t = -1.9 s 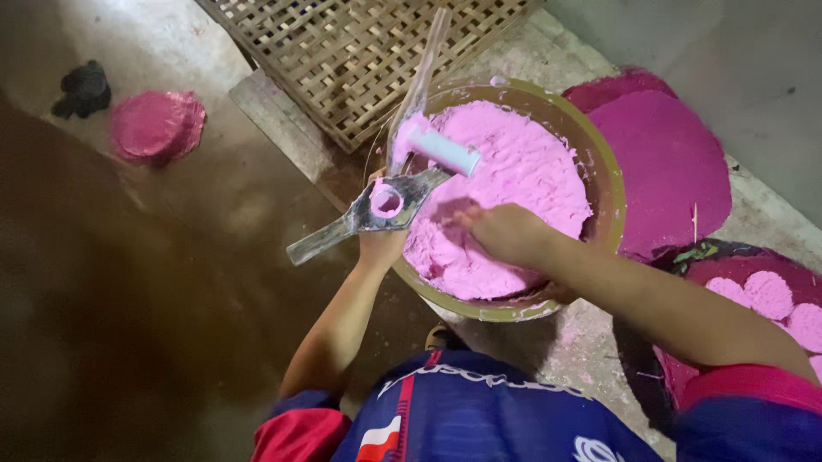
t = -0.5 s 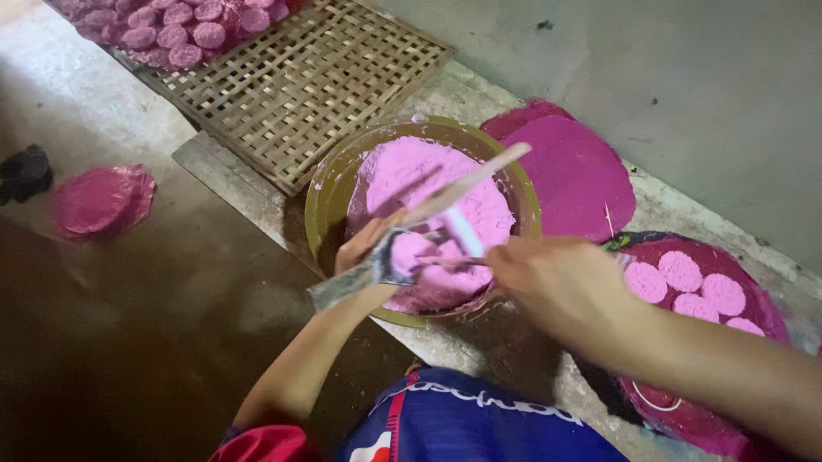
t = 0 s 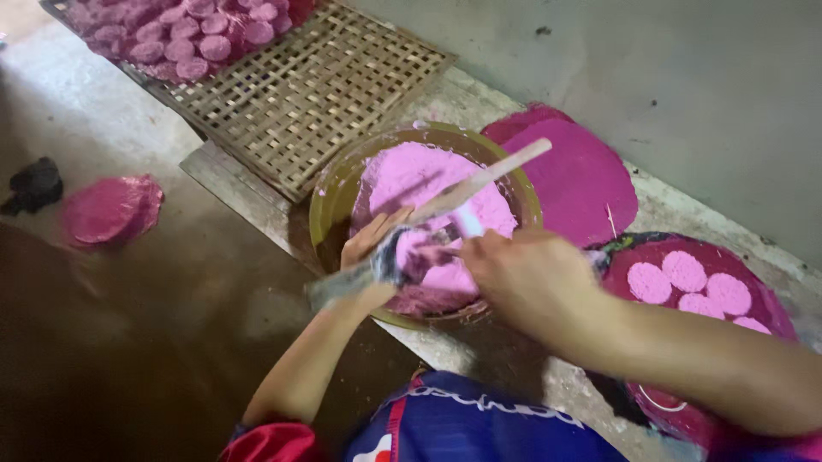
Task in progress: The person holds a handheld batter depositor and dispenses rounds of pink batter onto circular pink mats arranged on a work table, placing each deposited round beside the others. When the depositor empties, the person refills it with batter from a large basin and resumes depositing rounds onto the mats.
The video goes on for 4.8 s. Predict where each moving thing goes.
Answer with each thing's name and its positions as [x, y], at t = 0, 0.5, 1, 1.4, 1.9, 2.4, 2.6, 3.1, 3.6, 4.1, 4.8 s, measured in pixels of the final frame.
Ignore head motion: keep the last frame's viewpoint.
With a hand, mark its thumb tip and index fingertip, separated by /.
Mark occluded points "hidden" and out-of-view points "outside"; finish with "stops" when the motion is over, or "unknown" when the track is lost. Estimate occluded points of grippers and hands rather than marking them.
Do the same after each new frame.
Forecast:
handheld batter press with wooden handles: [411, 246] [373, 220] [384, 203] [323, 180] [538, 335] [641, 410] [698, 399] [680, 387] [645, 372] [643, 350] [661, 355]
long flat batter knife: [443, 253] [406, 203] [422, 233] [461, 209] [446, 204] stops
left hand: [413, 250]/[405, 206] [386, 219]/[381, 208] [390, 215]/[373, 183] [355, 209]/[354, 193] [574, 377]/[611, 349] [712, 437]/[721, 426] [775, 430]/[787, 396] [652, 297]/[667, 282] [612, 280]/[619, 279] [626, 258]/[633, 261] [636, 267]/[646, 270]
right hand: [501, 275]/[490, 259] [475, 253]/[448, 213] [459, 259]/[451, 229] [473, 230]/[472, 196] [701, 389]/[801, 334] outside outside [811, 422]/outside [761, 398]/[736, 452] [743, 389]/[721, 420] [742, 391]/[737, 433]

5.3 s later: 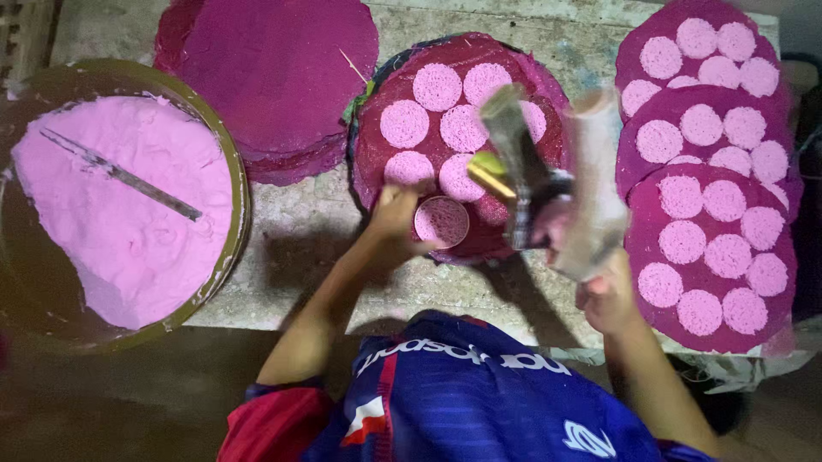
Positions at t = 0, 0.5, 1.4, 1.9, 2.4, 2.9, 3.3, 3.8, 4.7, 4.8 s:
handheld batter press with wooden handles: [555, 205] [623, 236] [350, 281] [357, 280] [357, 280] [357, 280] [357, 280] [357, 280] [353, 277] [355, 284]
thin white ring mold: [441, 222] hidden hidden hidden hidden hidden hidden hidden [250, 286] [253, 285]
dark red round mesh mat with batter rounds: [462, 148] [462, 148] [462, 148] [458, 154] [459, 155] [462, 153] [583, 215] [645, 264] [645, 256] [645, 256]
left hand: [438, 249]/[422, 201] [414, 263]/[392, 196] [262, 285]/[258, 269] [375, 148]/[361, 130] [376, 131]/[361, 125] [383, 104]/[375, 108] [507, 149]/[497, 144] [602, 194]/[604, 176] [267, 326]/[255, 315] [274, 324]/[263, 310]
right hand: [603, 284]/[550, 232] [621, 317]/[583, 264] [409, 293]/[410, 262] [539, 136]/[557, 123] [548, 125]/[559, 123] [558, 113]/[562, 113] [713, 219]/[718, 214] [760, 307]/[763, 301] [398, 287]/[379, 251] [404, 311]/[390, 265]

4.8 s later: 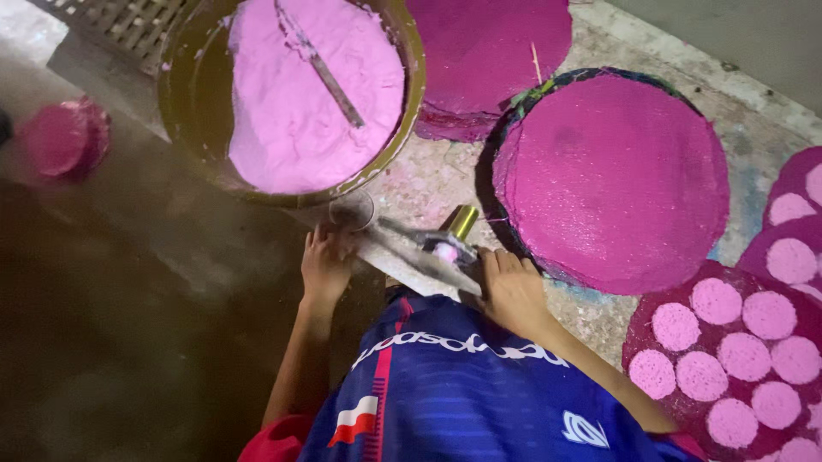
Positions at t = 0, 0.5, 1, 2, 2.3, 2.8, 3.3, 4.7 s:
handheld batter press with wooden handles: [446, 250] [723, 252] [592, 219] [591, 168] [572, 174] [590, 170] [631, 171] [424, 341]
thin white ring mold: [352, 209] [520, 199] [557, 197] [557, 197] [557, 197] [557, 197] [560, 195] [585, 131]
left hand: [352, 252]/[349, 235] [493, 227]/[494, 221] [522, 84]/[587, 95] [520, 73]/[533, 99] [499, 82]/[513, 107] [520, 80]/[530, 101] [541, 196]/[540, 156] [396, 319]/[402, 314]
right hand: [474, 296]/[484, 249] [667, 332]/[653, 302] [642, 257]/[609, 284] [612, 194]/[625, 208] [598, 196]/[597, 219] [612, 192]/[620, 209] [663, 219]/[627, 225] [474, 371]/[496, 333]

